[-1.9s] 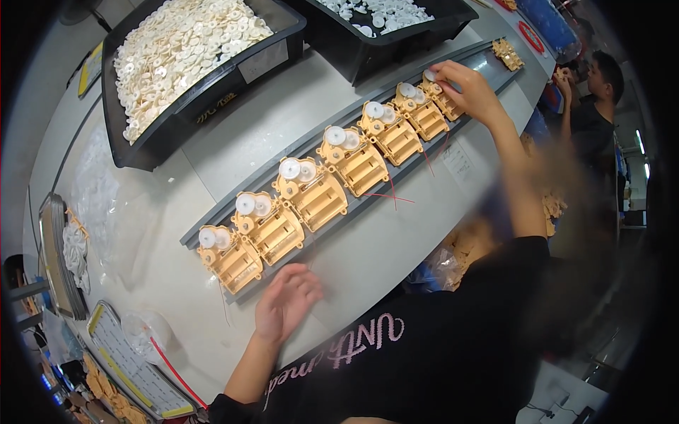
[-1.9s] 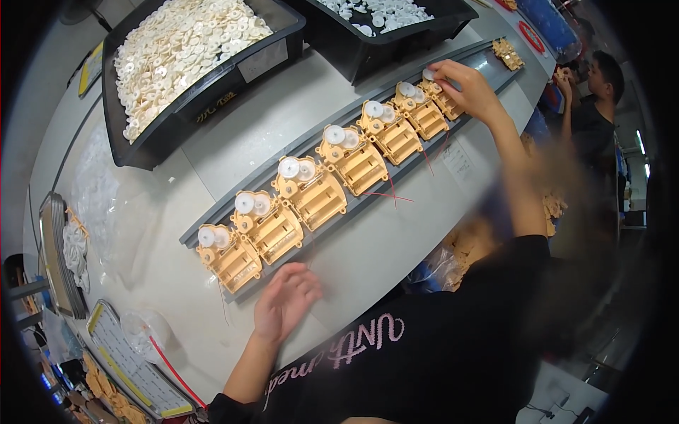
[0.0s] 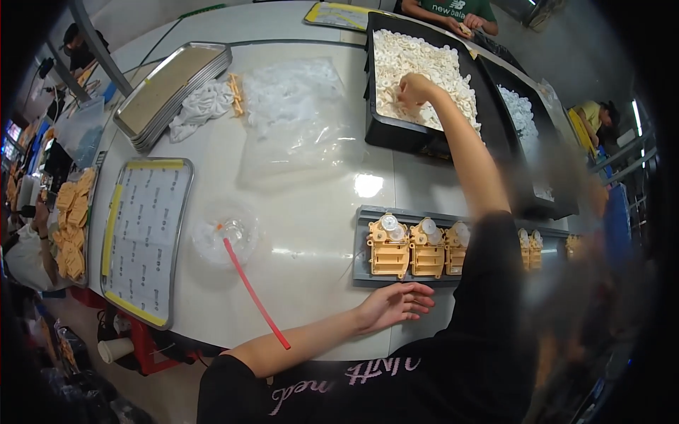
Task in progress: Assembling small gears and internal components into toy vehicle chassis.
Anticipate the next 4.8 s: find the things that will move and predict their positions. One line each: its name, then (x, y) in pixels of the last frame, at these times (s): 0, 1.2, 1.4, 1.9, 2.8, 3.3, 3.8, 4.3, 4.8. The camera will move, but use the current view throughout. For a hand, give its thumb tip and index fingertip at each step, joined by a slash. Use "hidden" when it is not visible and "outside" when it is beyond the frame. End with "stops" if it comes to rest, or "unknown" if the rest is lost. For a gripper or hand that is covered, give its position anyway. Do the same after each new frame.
left hand: (411, 287)/(431, 293) (404, 266)/(442, 280) (378, 244)/(425, 253) (387, 260)/(418, 260) (394, 269)/(422, 279) (392, 264)/(422, 277) (387, 256)/(429, 265) (390, 264)/(432, 272) (395, 271)/(425, 275)
right hand: (398, 100)/(400, 95) (425, 87)/(427, 89) (418, 211)/(408, 208) (412, 303)/(395, 298) (398, 221)/(395, 217) (398, 228)/(393, 222) (410, 303)/(402, 289) (400, 316)/(391, 304) (403, 307)/(399, 300)

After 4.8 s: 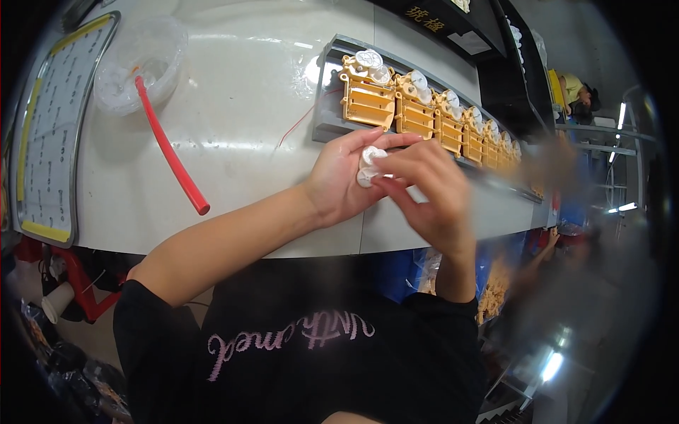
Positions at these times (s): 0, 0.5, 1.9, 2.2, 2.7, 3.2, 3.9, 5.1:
small white plastic gear: (380, 170) (416, 76) stops
small white plastic gear: hidden hidden (395, 163) (463, 101) (452, 99) stops
small white plastic gear: hidden hidden hidden (387, 155) hidden hidden (392, 167) (476, 114)
small white plastic gear: hidden (383, 175) (387, 187) (386, 183) hidden hidden (390, 188) (389, 188)
left hand: (376, 128)/(415, 139) (383, 131)/(420, 145) (381, 130)/(419, 156) (385, 139)/(419, 159) unknown
right hand: (389, 177)/(388, 162) (429, 85)/(431, 77) (403, 174)/(402, 157) (467, 105)/(471, 97) (460, 105)/(462, 97) (458, 110)/(458, 102) (408, 176)/(407, 159) (482, 124)/(483, 115)

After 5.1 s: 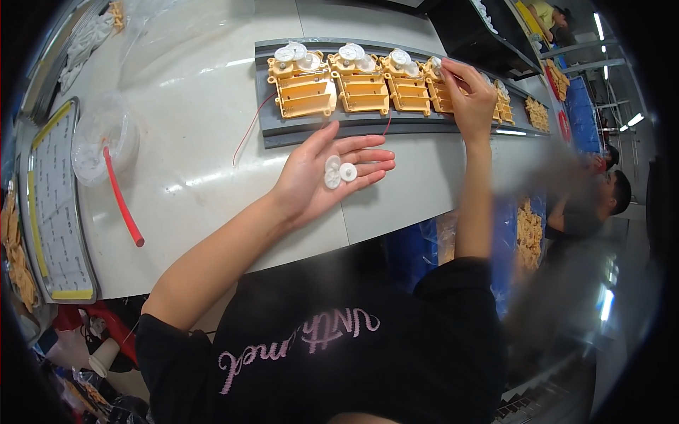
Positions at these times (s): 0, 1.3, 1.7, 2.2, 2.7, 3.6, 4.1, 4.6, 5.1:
small white plastic gear: (348, 172) (440, 103) (469, 79) (464, 73) stops
small white plastic gear: (333, 164) (335, 166) (333, 164) (332, 164) (336, 168) (343, 175) (496, 86) (488, 82) (486, 81)
right hand: (447, 72)/(444, 63) (446, 110)/(445, 98) (475, 76)/(475, 70) (472, 77)/(473, 74) (471, 81)/(472, 77) (359, 180)/(352, 166) (499, 88)/(502, 85) (492, 85)/(494, 83) (491, 87)/(491, 83)

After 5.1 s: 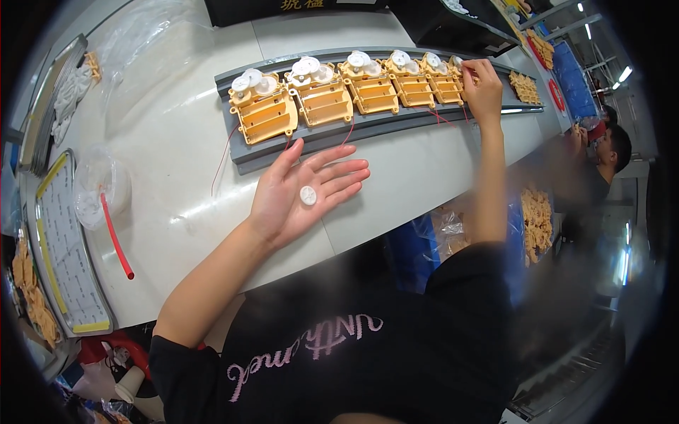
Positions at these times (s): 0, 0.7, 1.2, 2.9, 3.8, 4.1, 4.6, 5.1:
red-handled paintbrush: (114, 235) (114, 235) (114, 235) (114, 235) (78, 190) (89, 180) (153, 234) (197, 236)
clear plastic grease cup: (102, 188) (102, 188) (102, 188) (102, 188) (104, 173) (111, 174) (137, 194) (157, 203)
small white plastic gear: (308, 195) (322, 190) (492, 73) hidden hidden hidden hidden hidden
left hand: (300, 139)/(353, 150) (301, 136)/(358, 146) (297, 137)/(353, 149) (348, 184)/(359, 195) (140, 183)/(69, 192) (146, 186)/(68, 188) (181, 216)/(78, 200) (200, 223)/(101, 226)
right hand: (467, 69)/(466, 65) (331, 206)/(318, 186) (498, 76)/(499, 72) (442, 118)/(472, 63) (87, 170)/(96, 166) (100, 153)/(113, 153) (198, 212)/(194, 213) (226, 240)/(234, 235)

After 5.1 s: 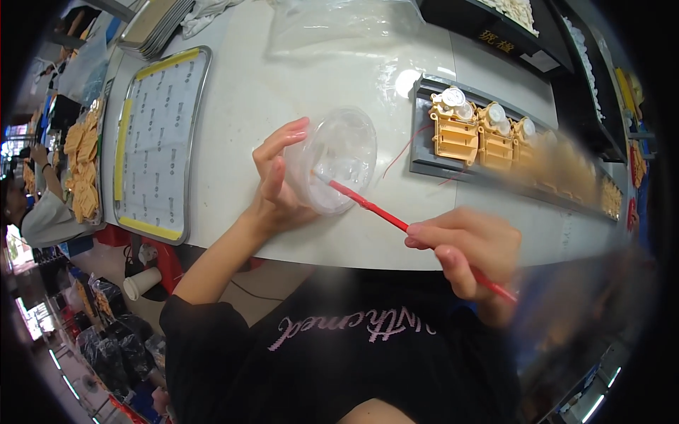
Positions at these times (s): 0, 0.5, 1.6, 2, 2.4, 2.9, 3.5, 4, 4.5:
red-handled paintbrush: (412, 230) (425, 176) (513, 177) (513, 193) (520, 192) (535, 197) (551, 213) (545, 267) (527, 262)
clear plastic grease cup: (332, 161) (326, 155) (369, 122) (366, 125) (365, 124) (357, 125) (417, 175) (498, 203) (506, 210)
left hand: (347, 192)/(281, 162) (338, 185)/(250, 127) (384, 155)/(301, 85) (386, 160)/(295, 86) (386, 161)/(298, 84) (378, 158)/(294, 87) (308, 128)/(422, 103) (483, 232)/(492, 161) (486, 235)/(499, 169)
right hand: (436, 245)/(420, 235) (503, 174)/(461, 178) (550, 215)/(540, 205) (530, 264)/(540, 242) (528, 248)/(539, 231) (565, 226)/(551, 220) (576, 244)/(561, 234) (573, 317)/(572, 299) (550, 298)/(550, 283)

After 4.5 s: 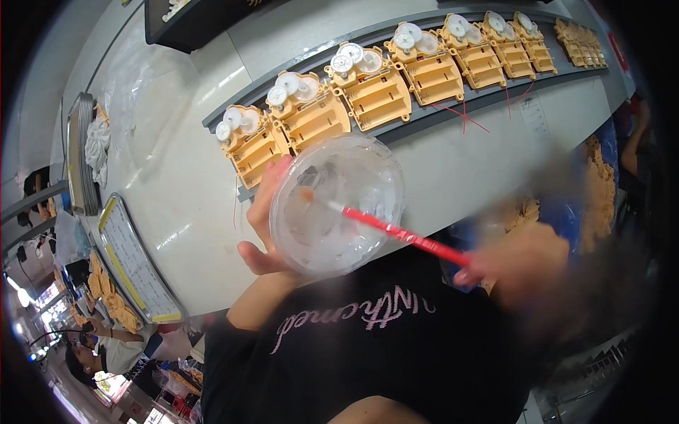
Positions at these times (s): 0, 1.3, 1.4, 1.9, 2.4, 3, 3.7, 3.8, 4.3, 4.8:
red-handled paintbrush: (424, 245) (538, 129) (530, 130) (542, 141) (424, 261) (472, 200) (562, 112) (562, 111) (568, 118) (577, 122)
clear plastic grease cup: (337, 206) (300, 196) (303, 196) (311, 198) (335, 198) (337, 199) (306, 202) (304, 201) stops
left hand: (350, 232)/(230, 215) (196, 217)/(258, 142) (199, 216)/(261, 143) (207, 217)/(271, 148) (236, 214)/(267, 156) (259, 215)/(265, 158) (207, 212)/(264, 148) (206, 211)/(264, 146) (203, 208)/(263, 141) (202, 208)/(264, 138)
right hand: (484, 287)/(479, 263) (551, 156)/(546, 145) (531, 154)/(537, 141) (549, 172)/(556, 152) (458, 306)/(456, 283) (548, 183)/(512, 201) (598, 141)/(577, 126) (596, 139)/(574, 124) (601, 134)/(579, 122) (609, 136)/(586, 121)

